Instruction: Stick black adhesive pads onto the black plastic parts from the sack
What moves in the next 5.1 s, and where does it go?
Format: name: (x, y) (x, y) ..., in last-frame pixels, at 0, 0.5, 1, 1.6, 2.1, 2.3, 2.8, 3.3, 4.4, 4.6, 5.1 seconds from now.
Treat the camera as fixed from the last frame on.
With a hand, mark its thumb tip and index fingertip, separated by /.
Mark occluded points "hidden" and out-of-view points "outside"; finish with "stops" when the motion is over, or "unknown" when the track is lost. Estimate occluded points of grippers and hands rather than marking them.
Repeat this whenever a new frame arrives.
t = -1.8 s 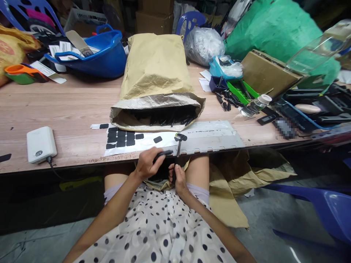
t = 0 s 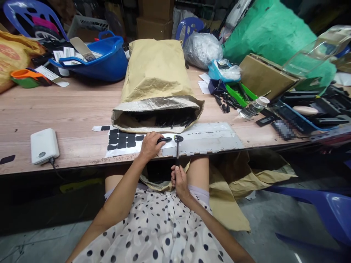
small hammer with black handle: (178, 153) (175, 154) (175, 154) (178, 154) (180, 153) (193, 152) (195, 152) (188, 152) (175, 155) (183, 154) (190, 152)
black plastic part: (164, 140) (164, 141) (164, 140) (164, 140) (159, 174) hidden hidden hidden hidden hidden hidden
black plastic part: hidden hidden hidden hidden hidden hidden hidden (164, 142) (165, 141) (166, 142) (168, 169)
left hand: (163, 142)/(164, 139) (164, 142)/(165, 140) (163, 143)/(165, 140) (163, 142)/(164, 138) (157, 175)/(159, 174) (159, 175)/(162, 174) (155, 122)/(155, 123) (164, 143)/(165, 140) (166, 144)/(168, 141) (166, 144)/(168, 141) (169, 168)/(171, 165)
right hand: (175, 165)/(171, 170) (174, 168)/(170, 171) (174, 167)/(170, 172) (175, 166)/(171, 170) (180, 166)/(176, 170) (190, 164)/(185, 167) (190, 162)/(186, 166) (186, 165)/(182, 168) (176, 169)/(172, 175) (182, 166)/(178, 171) (190, 164)/(187, 168)

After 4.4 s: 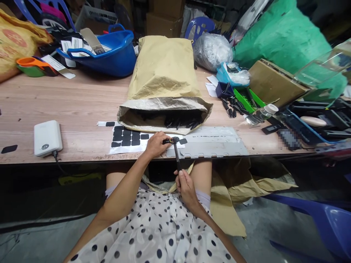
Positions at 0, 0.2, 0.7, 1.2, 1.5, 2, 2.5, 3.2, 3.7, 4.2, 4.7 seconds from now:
small hammer with black handle: (177, 156) (185, 156) (193, 154) (202, 152) (201, 152) (193, 153) (186, 152) (184, 152) (192, 154) stops
black plastic part: (167, 141) (168, 142) (170, 170) hidden hidden hidden hidden hidden hidden hidden hidden
left hand: (168, 144)/(171, 142) (169, 144)/(170, 142) (171, 169)/(173, 166) (174, 156)/(176, 153) (166, 121)/(166, 119) (167, 142)/(169, 140) (168, 141)/(170, 139) (169, 142)/(171, 139) (170, 142)/(170, 142) (158, 175)/(159, 175) (166, 120)/(165, 122)
right hand: (178, 170)/(173, 176) (184, 168)/(179, 172) (193, 166)/(188, 170) (198, 162)/(194, 168) (196, 162)/(193, 167) (191, 165)/(189, 170) (185, 167)/(183, 171) (184, 167)/(181, 170) (192, 164)/(186, 167) stops

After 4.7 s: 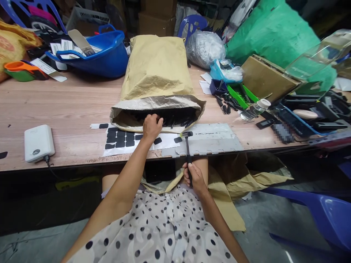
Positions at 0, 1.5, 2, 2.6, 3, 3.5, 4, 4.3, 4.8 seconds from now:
small hammer with black handle: (188, 152) (182, 151) (183, 152) (186, 151) (185, 152) (185, 151) (186, 150) (183, 150) (176, 151)
black plastic part: (159, 119) (167, 139) (167, 139) (169, 155) hidden hidden hidden hidden hidden
left hand: (161, 119)/(161, 121) (166, 141)/(167, 139) (166, 142)/(167, 140) (169, 158)/(170, 155) (160, 178)/(162, 179) (163, 124)/(161, 124) (164, 140)/(165, 138) stops
right hand: (187, 162)/(183, 167) (181, 164)/(179, 168) (183, 166)/(180, 167) (187, 162)/(182, 167) (187, 162)/(183, 167) (186, 162)/(182, 168) (187, 163)/(183, 163) (185, 165)/(183, 159) (180, 165)/(177, 159)

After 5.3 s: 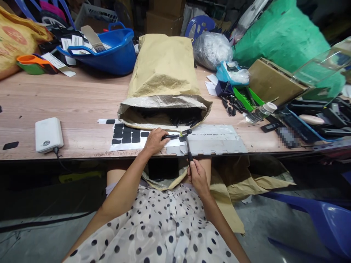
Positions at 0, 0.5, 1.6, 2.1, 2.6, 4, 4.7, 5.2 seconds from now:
black plastic part: (170, 137) (170, 169) hidden hidden hidden hidden hidden hidden
left hand: (168, 138)/(169, 136) (168, 168)/(167, 171) (148, 117)/(147, 116) (167, 138)/(168, 136) (168, 137)/(169, 136) (167, 138)/(167, 137) (176, 150)/(174, 149) (170, 125)/(169, 124)

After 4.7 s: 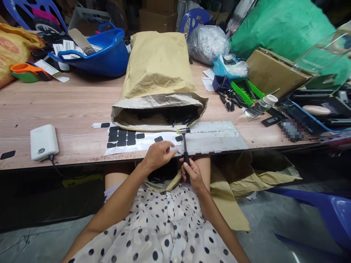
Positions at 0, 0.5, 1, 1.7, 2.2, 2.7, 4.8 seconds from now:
small hammer with black handle: (185, 151) (185, 153) (184, 151) (175, 153) (185, 155) (184, 157) (181, 153)
black plastic part: hidden (168, 120) (166, 135) (163, 135) (166, 134) (169, 168) hidden
left hand: (174, 150)/(173, 149) (167, 124)/(166, 124) (163, 137)/(165, 135) (164, 137)/(166, 135) (165, 136)/(165, 136) (166, 167)/(167, 168) (164, 138)/(166, 136)

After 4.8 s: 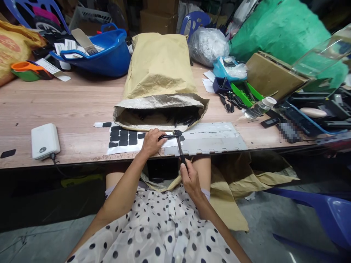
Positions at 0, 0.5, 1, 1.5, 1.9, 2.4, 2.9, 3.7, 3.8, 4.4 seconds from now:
black plastic part: (167, 137) (165, 137) (167, 137) (162, 168) hidden hidden hidden hidden hidden hidden
black plastic part: hidden hidden hidden hidden hidden (166, 120) (168, 137) stops
left hand: (165, 138)/(167, 136) (165, 139)/(167, 136) (166, 138)/(166, 136) (160, 170)/(161, 169) (173, 136)/(173, 135) (167, 122)/(166, 120) (166, 138)/(168, 136) stops

